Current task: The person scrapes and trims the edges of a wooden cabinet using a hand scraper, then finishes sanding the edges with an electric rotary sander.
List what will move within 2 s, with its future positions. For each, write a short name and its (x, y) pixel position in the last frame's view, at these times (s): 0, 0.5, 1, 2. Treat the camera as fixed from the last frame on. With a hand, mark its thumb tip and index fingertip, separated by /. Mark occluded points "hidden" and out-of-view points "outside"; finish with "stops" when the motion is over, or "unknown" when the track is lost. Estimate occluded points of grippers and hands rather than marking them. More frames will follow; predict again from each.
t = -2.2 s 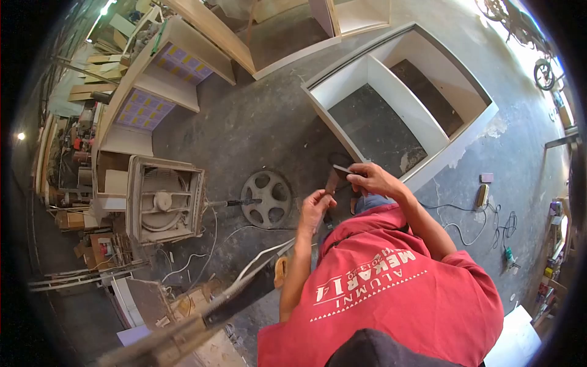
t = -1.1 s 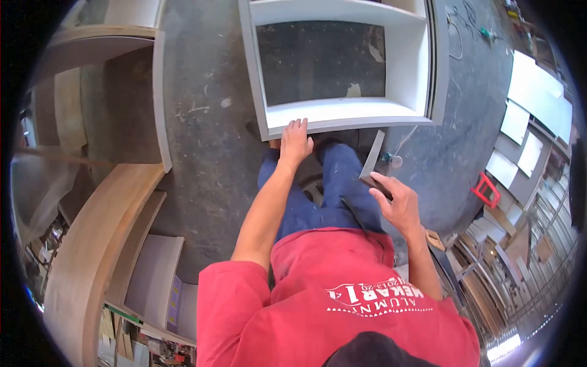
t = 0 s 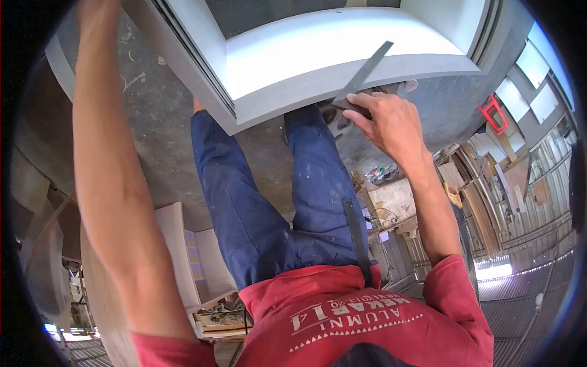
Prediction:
metal try square with dark handle: (351, 88) (351, 81) (344, 79) (330, 89)
right hand: (351, 113)/(357, 100) (349, 108)/(354, 94) (342, 116)/(347, 102) (321, 128)/(325, 112)

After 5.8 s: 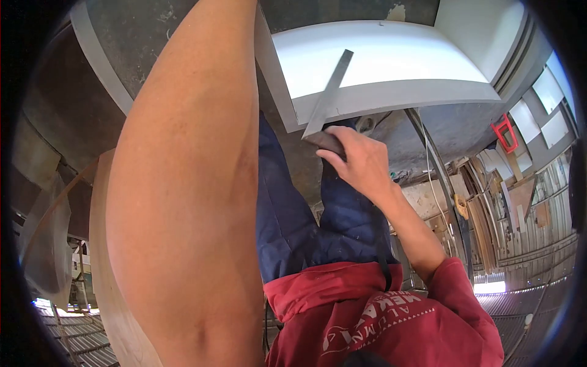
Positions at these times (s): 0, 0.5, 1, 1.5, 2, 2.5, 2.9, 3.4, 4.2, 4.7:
metal try square with dark handle: hidden hidden (305, 111) (356, 97) (371, 98) (364, 116) (379, 102) (380, 154) (303, 114) (303, 119)

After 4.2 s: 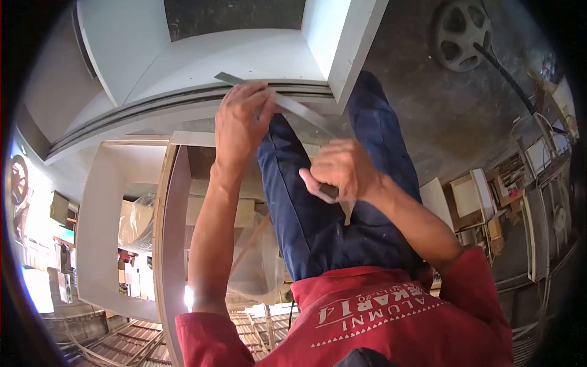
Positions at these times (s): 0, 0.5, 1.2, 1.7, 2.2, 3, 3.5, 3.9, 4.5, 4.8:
metal try square with dark handle: (303, 113) (317, 109) (323, 111) (330, 105) (348, 87) (266, 78) (264, 73) (263, 71) (245, 67) (80, 135)
left hand: (272, 98)/(271, 93) (297, 97)/(291, 95) (306, 94)/(299, 92) (313, 94)/(304, 91) (335, 112)/(332, 107) (90, 133)/(79, 134) (78, 149)/(79, 143) (102, 139)/(103, 131) (52, 164)/(46, 157) (58, 162)/(55, 153)
right hand: (305, 177)/(336, 182) (322, 165)/(347, 173) (324, 152)/(348, 160) (317, 153)/(331, 158) (396, 91)/(391, 127) (260, 116)/(257, 99) (255, 110)/(255, 101) (252, 108)/(256, 99) (230, 108)/(236, 105) (89, 158)/(103, 166)

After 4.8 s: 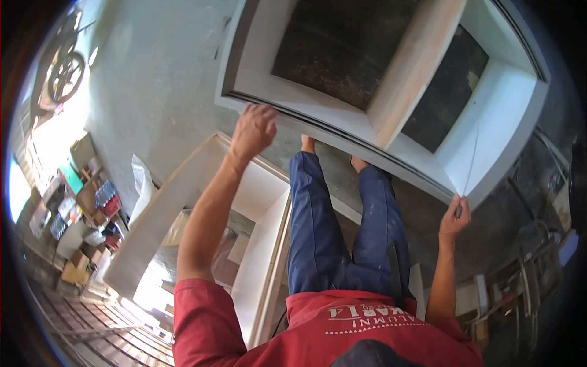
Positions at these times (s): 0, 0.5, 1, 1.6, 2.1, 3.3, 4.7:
metal try square with dark handle: (467, 183) (286, 114) (273, 119) (289, 123) (292, 124) (291, 120) (327, 132)
left hand: (268, 124)/(274, 112) (250, 98)/(255, 83) (258, 109)/(264, 104) (270, 112)/(274, 109) (273, 107)/(276, 100) (262, 88)/(253, 73) (293, 102)/(281, 86)
right hand: (455, 193)/(454, 202) (267, 147)/(284, 156) (257, 146)/(274, 154) (273, 147)/(290, 155) (276, 157)/(287, 163) (280, 153)/(284, 155) (321, 159)/(334, 169)

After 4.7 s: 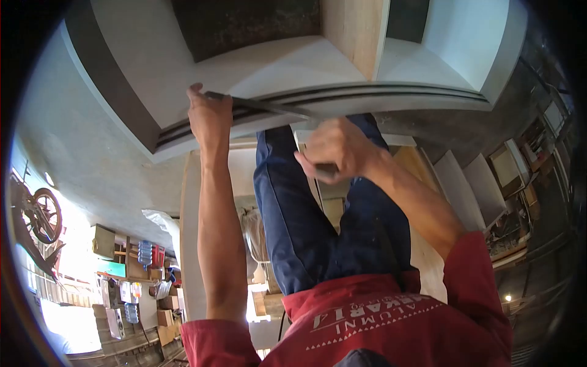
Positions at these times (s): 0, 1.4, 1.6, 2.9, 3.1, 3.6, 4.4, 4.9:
metal try square with dark handle: (289, 112) (344, 99) (354, 98) (391, 89) (435, 103) (484, 116) (447, 98) (420, 86)
left hand: (227, 97)/(201, 88) (275, 82)/(245, 70) (287, 81)/(256, 68) (328, 72)/(300, 58) (349, 84)/(336, 68) (420, 115)/(428, 100) (369, 104)/(371, 97) (340, 141)/(339, 130)
right hand: (303, 162)/(325, 164) (365, 149)/(377, 152) (375, 150)/(387, 150) (416, 136)/(426, 137) (460, 156)/(475, 158) (494, 158)/(491, 167) (413, 107)/(419, 95) (402, 110)/(400, 101)

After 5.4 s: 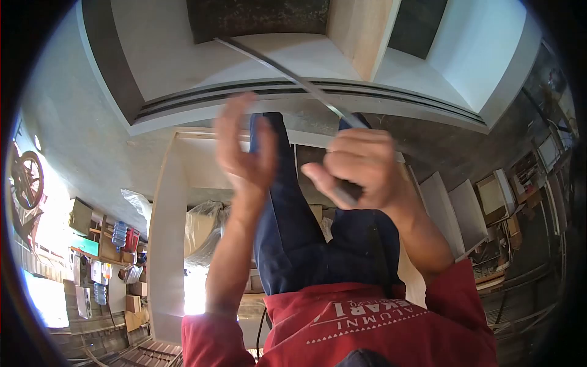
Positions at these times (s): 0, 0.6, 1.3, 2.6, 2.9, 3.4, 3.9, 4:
metal try square with dark handle: (321, 95) (238, 113) (266, 109) (390, 104) (424, 92) (431, 104) (444, 113) (478, 117)
left hand: (265, 121)/(261, 98) (197, 105)/(200, 96) (241, 97)/(242, 94) (364, 89)/(359, 85) (342, 74)/(337, 59) (374, 106)/(378, 99) (250, 84)/(255, 78) (213, 85)/(216, 78)
right hand: (309, 166)/(346, 175) (229, 180)/(260, 176) (263, 169)/(287, 171) (389, 138)/(409, 146) (415, 136)/(431, 148) (390, 118)/(391, 101) (433, 101)/(438, 98) (463, 90)/(470, 91)

